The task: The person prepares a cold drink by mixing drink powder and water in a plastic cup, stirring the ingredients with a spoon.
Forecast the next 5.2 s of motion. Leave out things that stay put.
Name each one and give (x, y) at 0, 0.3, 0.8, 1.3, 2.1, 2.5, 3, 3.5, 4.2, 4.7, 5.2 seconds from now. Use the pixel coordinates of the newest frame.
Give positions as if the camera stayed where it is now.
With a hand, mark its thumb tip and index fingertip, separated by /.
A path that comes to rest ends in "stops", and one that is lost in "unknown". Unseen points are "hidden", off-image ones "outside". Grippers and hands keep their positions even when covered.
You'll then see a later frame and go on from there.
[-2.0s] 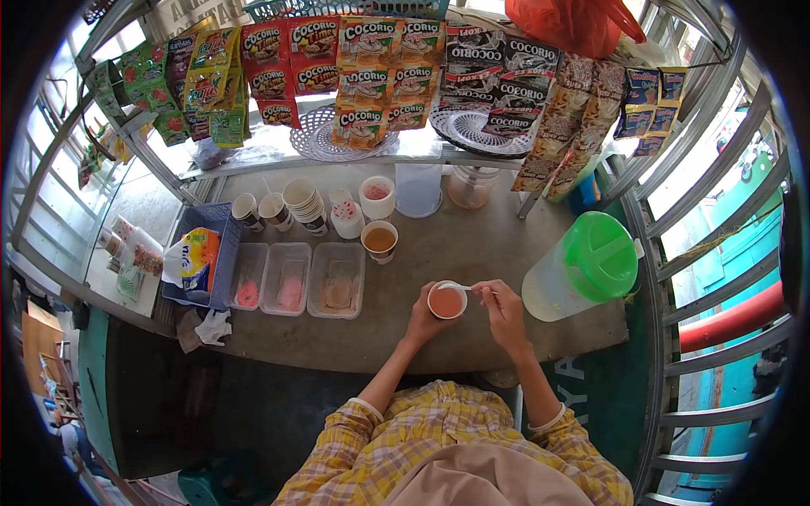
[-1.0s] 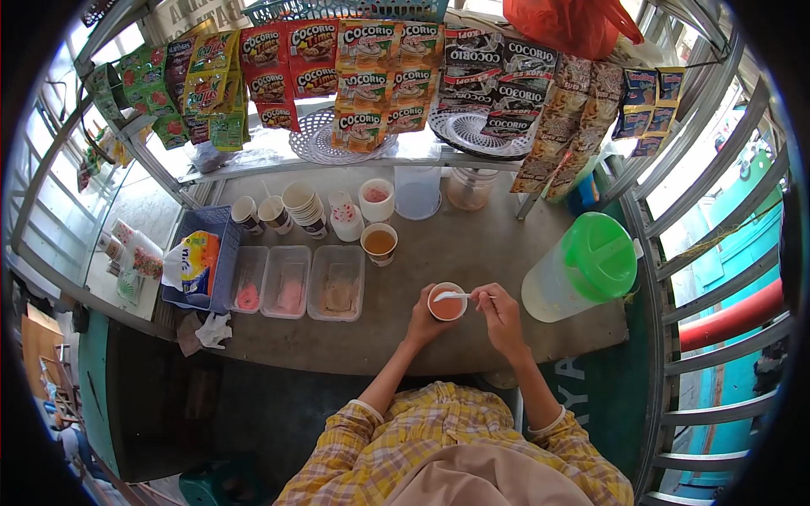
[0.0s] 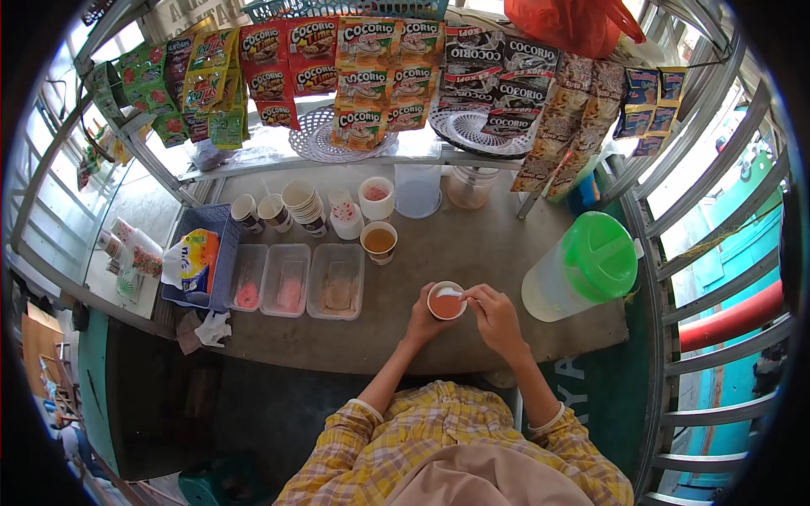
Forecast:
paper cup of pink drink: (445, 301) (446, 302) (446, 302) (446, 302) (388, 279) (381, 271) (378, 269) (378, 270) (376, 270) (379, 273) (381, 275)
white plastic spoon: (454, 293) (455, 309) (455, 294) (468, 300) (409, 280) (401, 274) (397, 274) stops
left hand: (460, 315)/(437, 283) (459, 316)/(436, 283) (460, 316)/(437, 283) (428, 337)/(407, 310) (348, 340)/(332, 329) stops
right hand: (472, 299)/(469, 299) (472, 301)/(470, 303) (473, 297)/(469, 296) (437, 324)/(460, 288) (382, 295)/(396, 266) (376, 286)/(389, 259) (372, 286)/(387, 256) (369, 287)/(388, 256) (386, 294)/(395, 264) (377, 295)/(391, 260) (377, 294)/(388, 266)

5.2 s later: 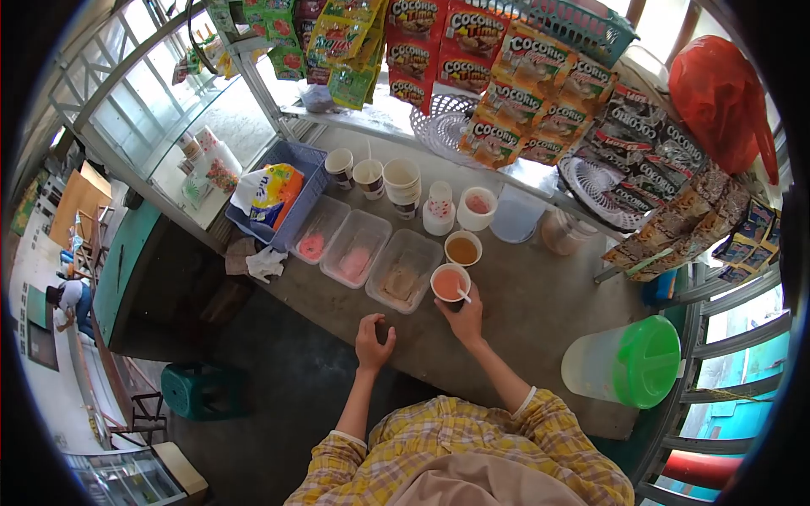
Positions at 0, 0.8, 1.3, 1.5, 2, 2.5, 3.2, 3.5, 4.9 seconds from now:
purple printed paper cup: (401, 176) (401, 176) (401, 176) (402, 175) (366, 154) (270, 231) (239, 229) (238, 228) (228, 232)
crumpled white tissue: (266, 263) (266, 263) (266, 263) (266, 263) (266, 263) (266, 263) (266, 263) hidden (245, 231)
left hand: (390, 328)/(381, 316) (342, 267)/(340, 249) (381, 214)/(380, 180) (383, 215)/(383, 181) (360, 210)/(351, 180) (281, 244)/(254, 200) (243, 231)/(235, 206) (218, 222)/(240, 208) (222, 232)/(230, 215)
right hand: (438, 301)/(460, 280) (412, 215)/(417, 201) (387, 189)/(389, 181) (387, 189)/(389, 182) (353, 177)/(350, 164) (276, 241)/(263, 234) (274, 246)/(278, 228) (257, 271)/(252, 259) (242, 222)/(243, 216)

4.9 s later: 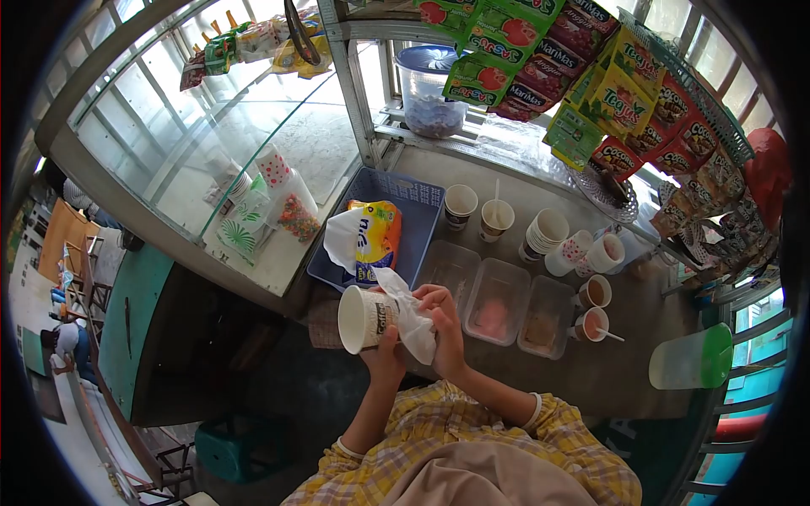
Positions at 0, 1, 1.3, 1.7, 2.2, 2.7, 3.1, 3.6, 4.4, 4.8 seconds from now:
purple printed paper cup: (375, 319) (440, 331) (439, 334) (426, 332) (411, 360) (417, 346) (426, 349) (434, 345) (446, 340) (455, 341)
crumpled white tissue: (410, 316) (455, 297) (454, 305) (459, 309) (427, 336) (434, 317) (441, 334) (447, 323) (466, 315) (474, 312)
left hand: (391, 328)/(370, 291) (468, 351)/(429, 316) (460, 353)/(415, 330) (439, 350)/(389, 325) (433, 383)/(387, 363) (434, 359)/(414, 342) (441, 365)/(427, 349) (450, 364)/(441, 358) (461, 368)/(455, 371) (466, 376)/(473, 383)
right hand: (439, 315)/(414, 299) (469, 292)/(448, 287) (466, 298)/(452, 293) (469, 295)/(454, 284) (438, 319)/(424, 316) (452, 307)/(429, 302) (460, 316)/(435, 315) (467, 309)/(446, 305) (493, 290)/(455, 287) (498, 290)/(459, 293)

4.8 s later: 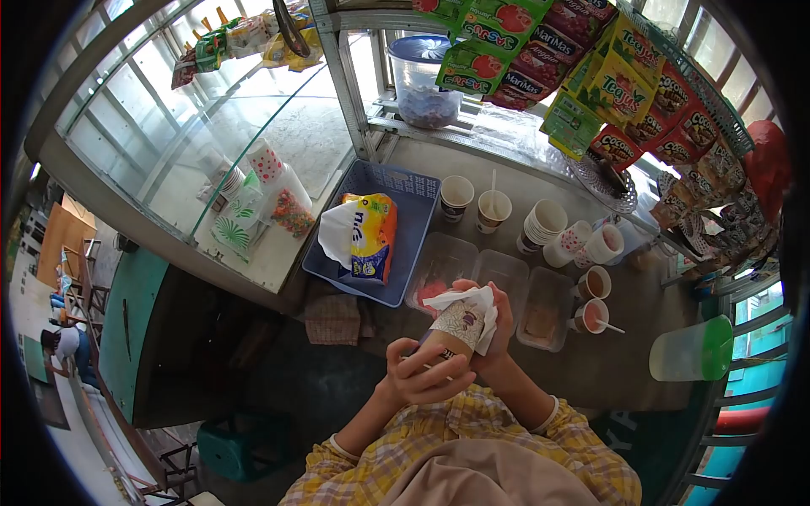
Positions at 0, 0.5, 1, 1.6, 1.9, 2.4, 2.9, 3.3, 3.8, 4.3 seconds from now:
purple printed paper cup: (453, 336) (405, 333) (400, 335) (409, 333) (406, 329) (405, 328) (403, 326) (401, 327) stops
crumpled white tissue: (472, 305) (472, 317) (458, 325) (458, 330) (462, 326) (461, 330) (463, 325) (460, 325) stops
left hand: (465, 371)/(473, 379) (381, 351)/(368, 314) (366, 346)/(367, 312) (377, 337)/(380, 309) (373, 331)/(377, 306) (372, 327)/(373, 303) (372, 327)/(371, 304) (371, 331)/(368, 306) (370, 334)/(366, 307) (365, 337)/(368, 309)
right hand: (496, 283)/(456, 287) (490, 297)/(474, 282) (472, 304)/(455, 294) (445, 310)/(443, 304) (463, 298)/(445, 296) (458, 305)/(444, 294) (464, 317)/(445, 297) (464, 323)/(437, 303) (456, 328)/(432, 306) (456, 331)/(432, 313)

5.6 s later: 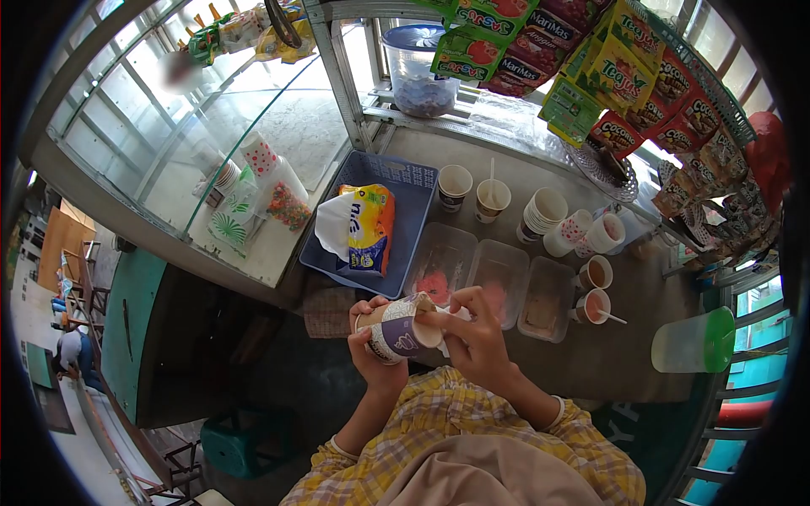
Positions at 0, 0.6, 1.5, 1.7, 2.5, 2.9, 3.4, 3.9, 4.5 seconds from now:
purple printed paper cup: (399, 329) (393, 327) (410, 360) (443, 352) (447, 280) (455, 154) (461, 176) stops
crumpled white tissue: (452, 318) (452, 314) (443, 333) (467, 341) (504, 373) (530, 291) (559, 231) (550, 231) (546, 233)
left hand: (363, 330)/(368, 307) (359, 327)/(361, 307) (392, 359)/(382, 333) (434, 376)/(398, 328) (458, 295)/(418, 243) (466, 167)/(442, 130) (479, 196)/(469, 156) (532, 252)/(542, 212) (525, 250)/(535, 213)
right hand: (446, 331)/(422, 316) (454, 312)/(445, 289) (441, 334)/(438, 326) (461, 337)/(460, 328) (518, 354)/(507, 350) (542, 273)/(532, 276) (561, 224)/(559, 215) (553, 224)/(552, 217) (550, 225)/(550, 218)

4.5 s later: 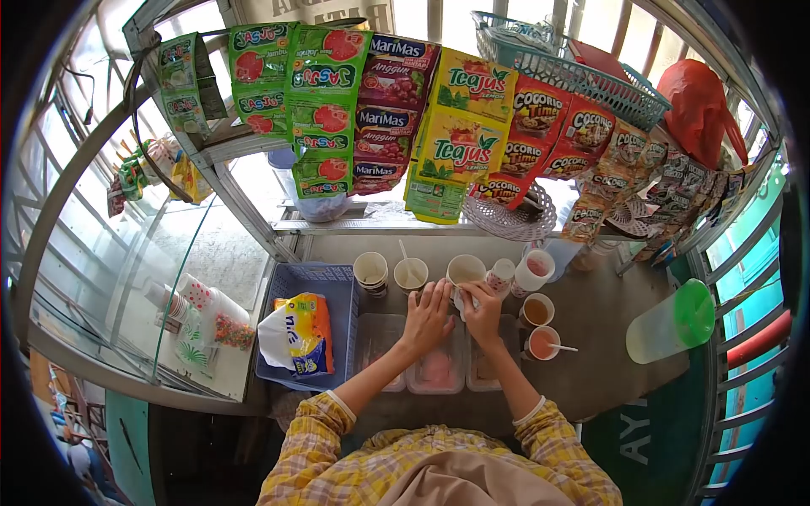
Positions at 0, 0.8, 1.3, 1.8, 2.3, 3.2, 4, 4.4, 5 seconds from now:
purple printed paper cup: (466, 272) (468, 250) (422, 316) (409, 324) (386, 313) (379, 315) (374, 317) stops
crumpled white tissue: (462, 300) (460, 280) (475, 327) (452, 335) (426, 343) (433, 326) (427, 360) (426, 362) (422, 365)
left hand: (451, 318)/(448, 284) (451, 318)/(442, 284) (423, 317)/(417, 278) (399, 319)/(400, 301) (353, 303)/(380, 286) (343, 306)/(374, 291) (335, 312)/(365, 292) stops
right hand: (464, 292)/(463, 285) (468, 272)/(464, 266) (482, 307)/(481, 291) (455, 337)/(444, 314) (451, 332)/(436, 301) (427, 339)/(436, 314) (417, 362)/(419, 327) (416, 363)/(420, 328) (413, 367)/(415, 328)

